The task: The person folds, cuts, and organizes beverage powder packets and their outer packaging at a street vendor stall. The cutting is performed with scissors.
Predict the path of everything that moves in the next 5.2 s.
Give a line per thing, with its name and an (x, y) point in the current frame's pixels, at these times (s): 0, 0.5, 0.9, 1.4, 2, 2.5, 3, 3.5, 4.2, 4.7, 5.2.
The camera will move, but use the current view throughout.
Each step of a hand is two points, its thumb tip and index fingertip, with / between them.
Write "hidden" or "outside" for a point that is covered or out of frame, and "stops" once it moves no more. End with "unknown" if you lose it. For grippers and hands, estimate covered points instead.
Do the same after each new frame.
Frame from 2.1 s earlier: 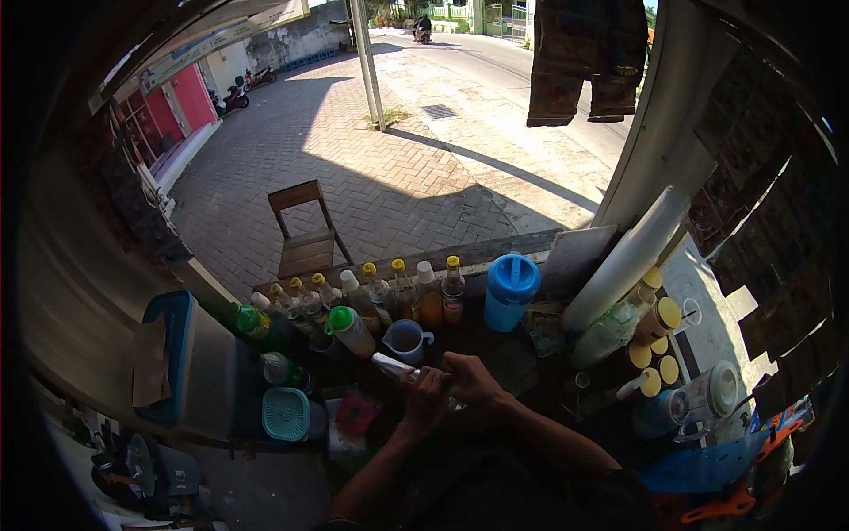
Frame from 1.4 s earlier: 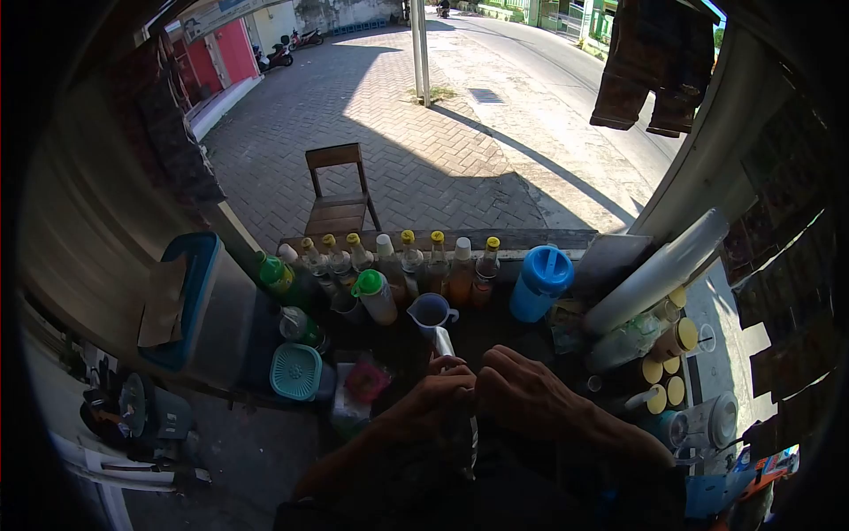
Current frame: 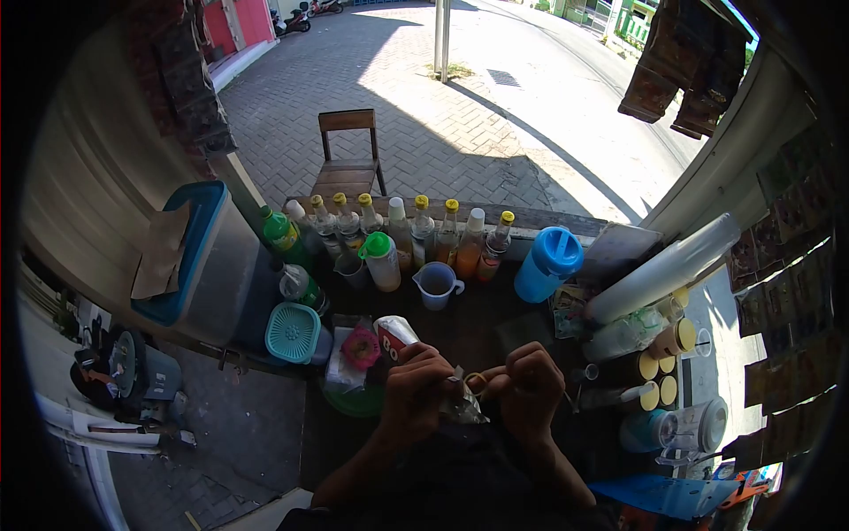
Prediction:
silver and red foil powder pouch: (414, 353) (396, 353) (397, 354) (399, 349) (417, 349) (425, 351) (431, 349) (443, 369) (399, 342) (414, 372) (385, 353)
thin yellow rubber band: (475, 384) (465, 387) (460, 373) hidden hidden (464, 380) (467, 382) (440, 373) hidden hidden hidden
left hand: (451, 383)/(457, 381) (430, 374)/(437, 379) (448, 384)/(451, 383) (445, 377)/(452, 359) (452, 370)/(460, 366) (458, 379)/(463, 377) (463, 382)/(472, 378) (430, 329)/(439, 346) (454, 384)/(455, 379) (405, 351)/(415, 349) (449, 398)/(446, 400)
right hand: (486, 374)/(501, 367) (477, 380)/(476, 366) (474, 361)/(470, 354) (465, 394)/(459, 385) (507, 346)/(471, 357) (484, 363)/(471, 379) (480, 362)/(473, 374) (444, 426)/(452, 414) (468, 337)/(460, 362) (425, 394)/(421, 384) (445, 359)/(442, 379)

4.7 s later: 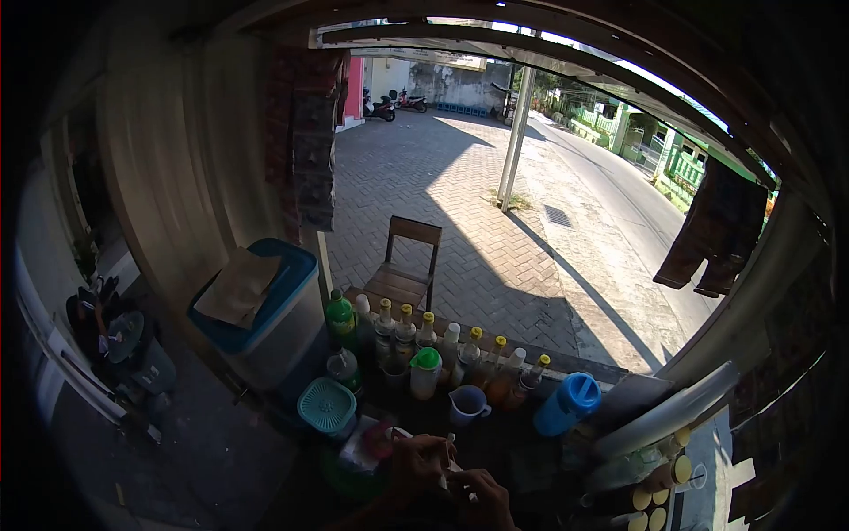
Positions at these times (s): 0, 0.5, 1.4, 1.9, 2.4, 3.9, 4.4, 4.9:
silver and red foil powder pouch: (448, 466) (425, 447) (429, 461) (396, 438) (436, 491) (454, 440) (458, 498) (453, 471)
left hand: (444, 449)/(451, 449) (467, 493)/(464, 494) (418, 433)/(429, 442) (442, 479)/(442, 475) (441, 453)/(450, 448) (464, 478)/(461, 478) (458, 469)/(467, 450) (458, 454)/(462, 452)
right hand: (455, 484)/(453, 475) (477, 461)/(468, 477) (431, 480)/(442, 466) (456, 452)/(446, 443) (448, 465)/(451, 454) (496, 459)/(473, 465) (457, 501)/(456, 477) (469, 490)/(468, 476)

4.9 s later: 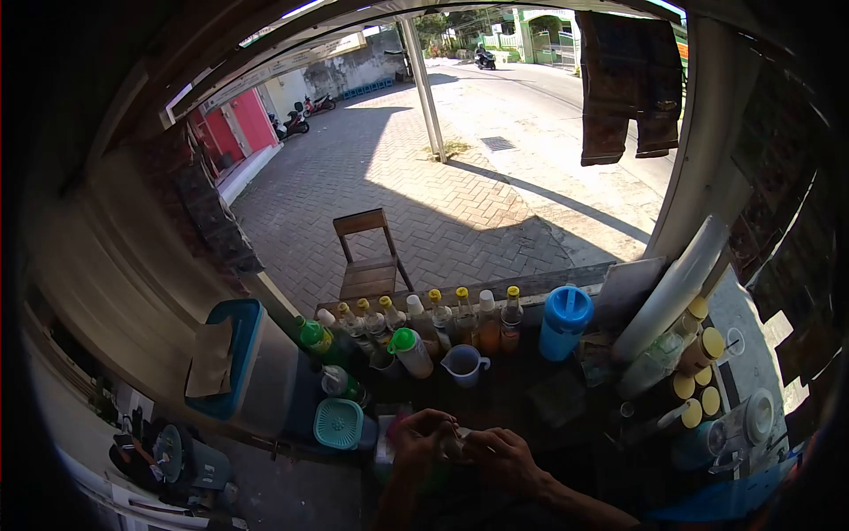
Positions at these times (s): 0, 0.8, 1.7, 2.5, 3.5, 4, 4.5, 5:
silver and red foil powder pouch: (452, 443) (474, 422) (480, 433) (512, 410) (482, 415) (498, 413) (534, 416) (533, 418)
left hand: (452, 425)/(455, 421) (477, 441)/(466, 419) (480, 403)/(480, 395) (515, 394)/(515, 390) (450, 407)/(448, 401) (465, 413)/(462, 407) (506, 401)/(510, 396) (507, 401)/(514, 397)
right hand: (478, 457)/(466, 445) (478, 448)/(478, 438) (485, 437)/(492, 409) (518, 409)/(534, 390) (515, 395)/(510, 398) (524, 405)/(524, 407) (568, 414)/(570, 405) (560, 417)/(562, 415)

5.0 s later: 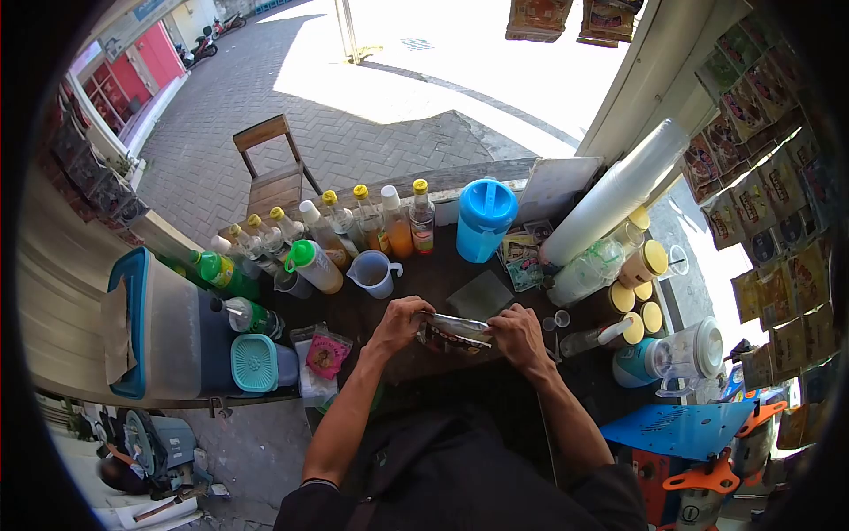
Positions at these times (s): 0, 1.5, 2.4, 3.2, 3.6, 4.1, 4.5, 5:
silver and red foil powder pouch: (456, 333) (453, 333) (437, 329) (446, 337) (446, 334) (450, 334) (454, 336) (435, 332)
left hand: (425, 315)/(431, 309) (427, 307)/(423, 315) (425, 304)/(420, 316) (418, 315)/(412, 324) (422, 326)/(426, 316) (420, 316)/(421, 311) stops
right hand: (488, 332)/(490, 328) (483, 326)/(480, 323) (453, 329)/(449, 317) (477, 334)/(464, 318) (479, 330)/(465, 316) (485, 331)/(479, 328) (493, 335)/(486, 328) (444, 330)/(443, 313)

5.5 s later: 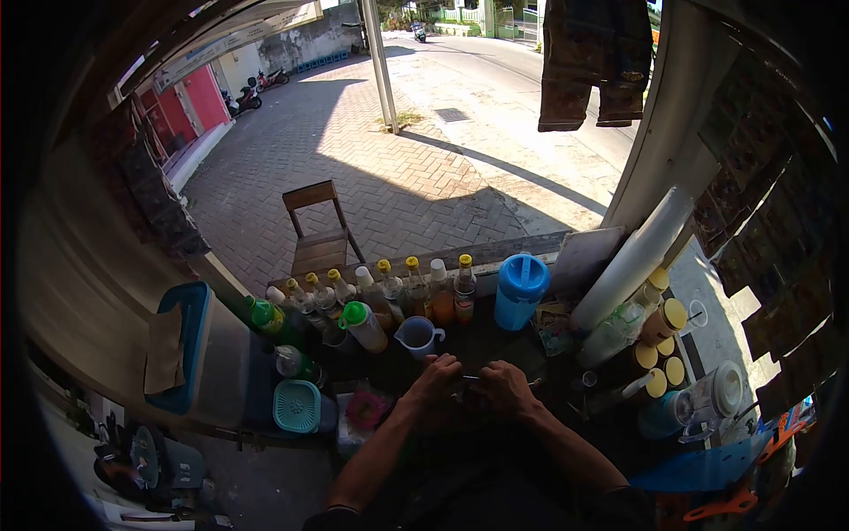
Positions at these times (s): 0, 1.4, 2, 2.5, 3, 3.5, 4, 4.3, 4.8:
silver and red foil powder pouch: (471, 388) (475, 385) (490, 390) (490, 391) (487, 391) (483, 387) (477, 387) (490, 390) (472, 394)
left hand: (462, 380)/(460, 377) (464, 377)/(467, 371) (467, 377)/(469, 370) (468, 379)/(472, 372) (471, 383)/(475, 372) (468, 379)/(476, 370) (467, 375)/(468, 369) (462, 374)/(464, 370) (440, 390)/(438, 386)
right hand: (478, 389)/(484, 383) (478, 390)/(487, 386) (517, 387)/(516, 383) (516, 385)/(516, 383) (502, 380)/(501, 377) (502, 384)/(500, 378) (496, 384)/(495, 379) (525, 385)/(521, 379) (507, 364)/(499, 364)

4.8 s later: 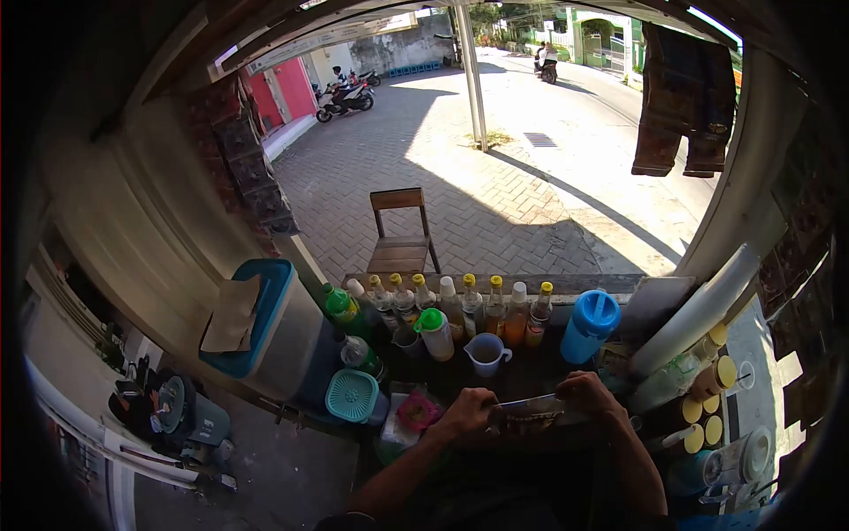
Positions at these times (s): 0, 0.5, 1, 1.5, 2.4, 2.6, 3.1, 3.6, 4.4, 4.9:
silver and red foil powder pouch: (528, 416) (515, 411) (530, 402) (525, 407) (492, 417) (480, 406) (453, 424) (447, 421) (493, 426) (474, 426)
left hand: (499, 407)/(498, 403) (482, 411)/(480, 409) (515, 414)/(505, 411) (506, 422)/(497, 422) (506, 453)/(506, 407) (501, 454)/(511, 422) (475, 467)/(484, 450) (484, 464)/(484, 438) (506, 482)/(510, 469) (499, 473)/(503, 464)
right hand: (566, 393)/(559, 392) (535, 397)/(532, 382) (514, 417)/(518, 400) (502, 429)/(502, 418) (489, 450)/(491, 435) (484, 450)/(472, 440) (449, 461)/(436, 443) (460, 470)/(449, 458) (512, 479)/(486, 468) (492, 457)/(490, 454)

